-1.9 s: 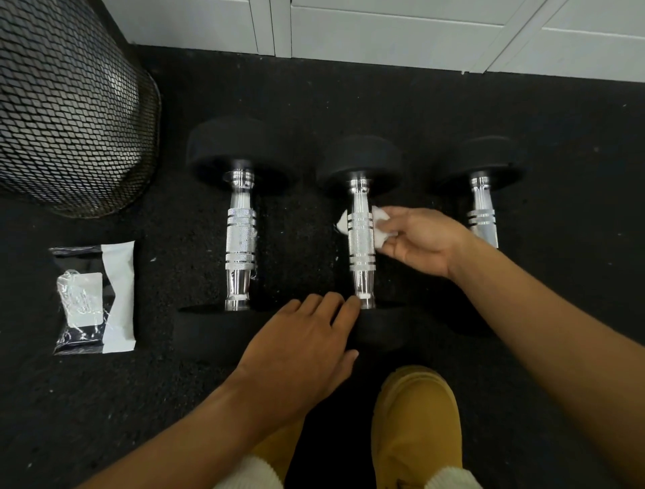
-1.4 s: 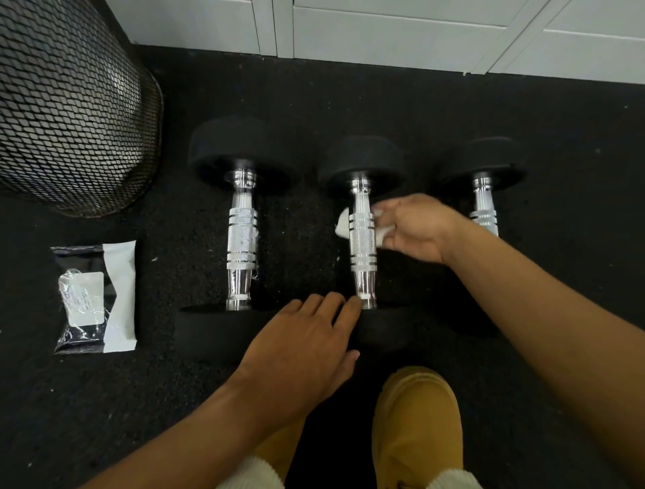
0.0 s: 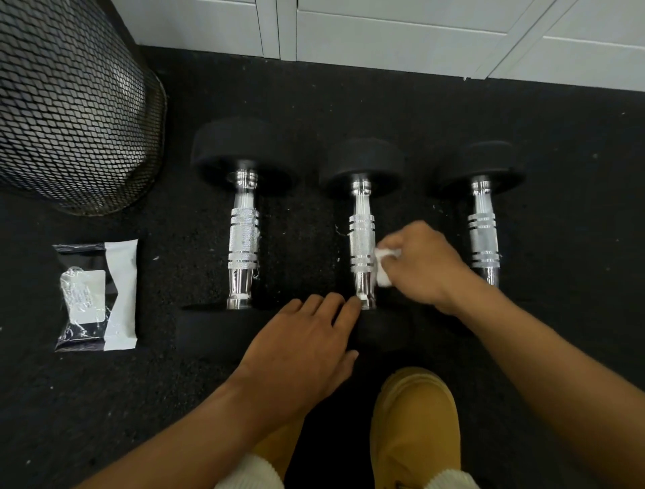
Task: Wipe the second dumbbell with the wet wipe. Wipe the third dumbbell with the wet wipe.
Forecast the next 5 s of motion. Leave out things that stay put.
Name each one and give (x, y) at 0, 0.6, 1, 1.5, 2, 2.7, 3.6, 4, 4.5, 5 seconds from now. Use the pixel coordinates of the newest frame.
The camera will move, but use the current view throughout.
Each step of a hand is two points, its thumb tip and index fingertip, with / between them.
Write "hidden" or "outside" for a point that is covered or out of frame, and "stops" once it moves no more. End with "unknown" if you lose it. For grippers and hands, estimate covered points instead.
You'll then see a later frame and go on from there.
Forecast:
white wet wipe: (384, 265) (349, 260) (382, 215) (347, 281) (380, 207) (399, 274) outside (602, 232) (508, 200) (488, 200)
left hand: (356, 349)/(350, 301) (356, 347)/(350, 300) (355, 348)/(349, 302) (357, 348)/(351, 302) (355, 348)/(350, 299) (350, 354)/(347, 306) outside (554, 304)/(575, 246) (492, 331)/(486, 285) (503, 332)/(494, 283)
right hand: (385, 261)/(371, 257) (370, 270)/(346, 255) (389, 223)/(373, 214) (366, 284)/(343, 276) (385, 216)/(367, 206) (411, 274)/(382, 261) outside (629, 229)/(604, 206) (513, 204)/(495, 203) (492, 216)/(482, 195)

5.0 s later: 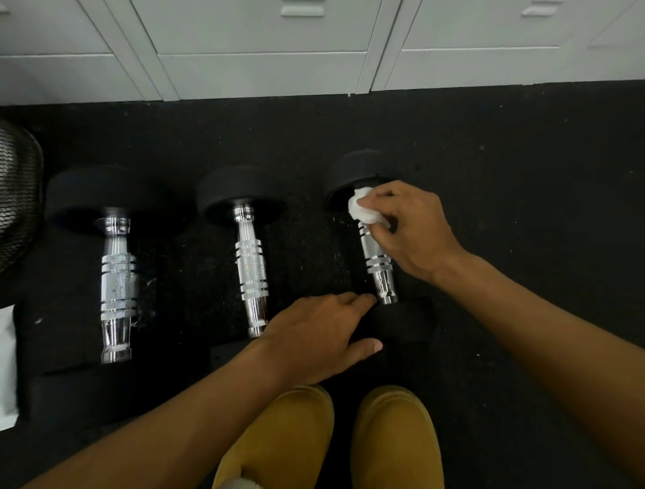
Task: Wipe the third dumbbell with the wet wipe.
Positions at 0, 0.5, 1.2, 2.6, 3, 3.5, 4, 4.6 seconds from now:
white wet wipe: (366, 207) (365, 208) (393, 287) (359, 229) (380, 265) (372, 265) (383, 221) (382, 275)
right hand: (372, 221)/(359, 202) (370, 220)/(369, 203) (385, 293)/(371, 292) (360, 240)/(356, 238) (367, 267)/(370, 269) (365, 274)/(360, 271) (379, 215)/(390, 227) (382, 290)/(376, 282)

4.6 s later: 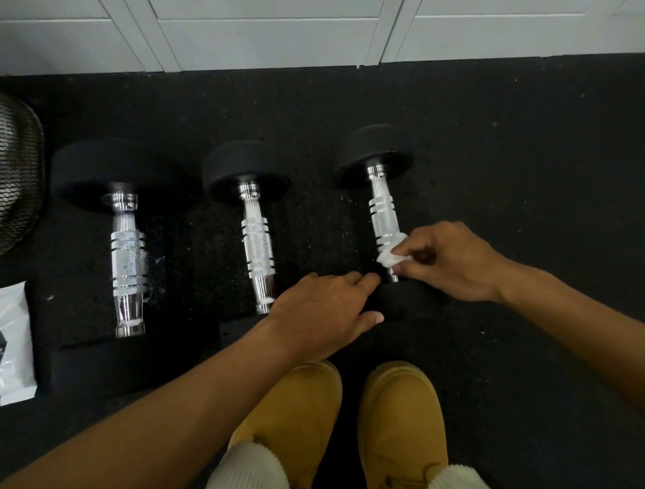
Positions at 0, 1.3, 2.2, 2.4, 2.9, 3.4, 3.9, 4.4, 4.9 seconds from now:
white wet wipe: (392, 253) (372, 182) (365, 184) (378, 245) (368, 184) (389, 261) (362, 185) (372, 241) (376, 231)
right hand: (392, 268)/(385, 260) (383, 198)/(378, 176) (384, 194)/(368, 181) (399, 246)/(381, 250) (385, 191)/(371, 181) (398, 268)/(374, 265) (372, 182)/(355, 170) (378, 239)/(360, 230) (388, 242)/(364, 233)

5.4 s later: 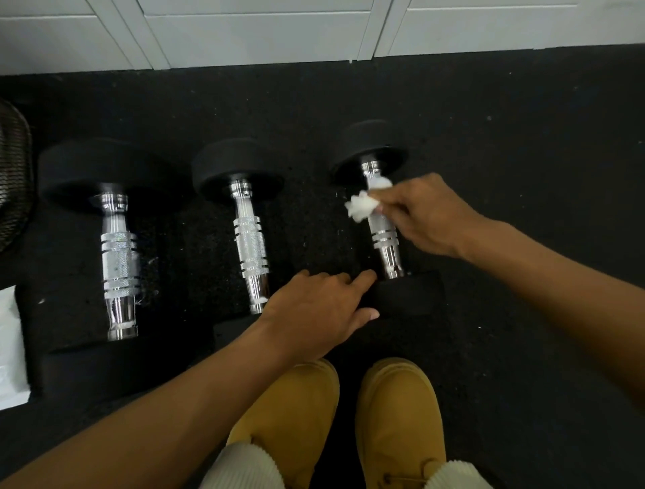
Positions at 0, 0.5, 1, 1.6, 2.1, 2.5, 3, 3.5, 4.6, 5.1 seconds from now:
white wet wipe: (365, 202) (364, 182) (380, 260) (372, 206) (381, 190) (399, 233) (389, 164) (397, 227) (390, 178) (392, 210)
right hand: (377, 204)/(361, 193) (379, 191)/(376, 180) (392, 270)/(388, 264) (390, 213)/(385, 213) (393, 192)/(399, 196) (398, 247)/(408, 246) (392, 162)/(393, 165) (401, 232)/(399, 246) (394, 182)/(386, 193) (404, 209)/(393, 220)

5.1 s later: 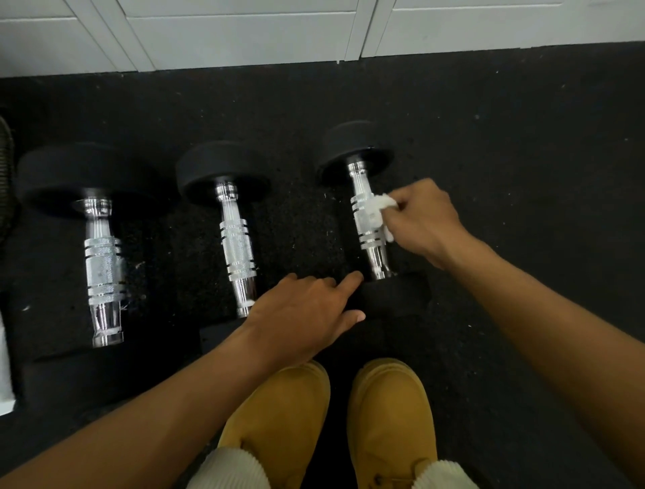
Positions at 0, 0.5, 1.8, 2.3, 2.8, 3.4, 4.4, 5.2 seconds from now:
white wet wipe: (380, 211) (385, 232) (374, 186) (362, 249) (358, 240) (352, 202) (359, 252) (360, 258)
right hand: (391, 210)/(381, 220) (396, 238)/(396, 255) (367, 181)/(351, 181) (372, 243)/(352, 247) (375, 244)/(352, 239) (362, 200)/(340, 195) (380, 258)/(355, 254) (380, 259)/(358, 258)

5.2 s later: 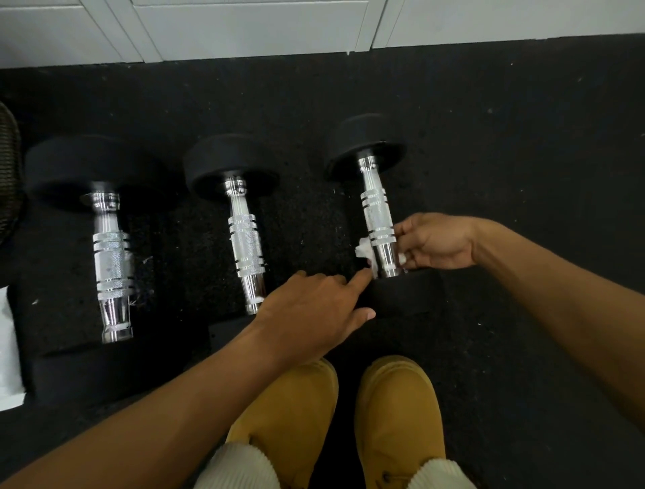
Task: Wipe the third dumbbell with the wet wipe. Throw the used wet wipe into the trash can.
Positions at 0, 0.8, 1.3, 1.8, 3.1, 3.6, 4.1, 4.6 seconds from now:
white wet wipe: (370, 254) (401, 244) (370, 181) (419, 243) hidden hidden hidden hidden
left hand: (381, 305)/(381, 258) (379, 304)/(379, 260) (380, 306)/(379, 261) (367, 306)/(370, 261) unknown
right hand: (390, 256)/(367, 254) (402, 247)/(394, 258) (367, 190)/(365, 171) (405, 249)/(391, 240) unknown

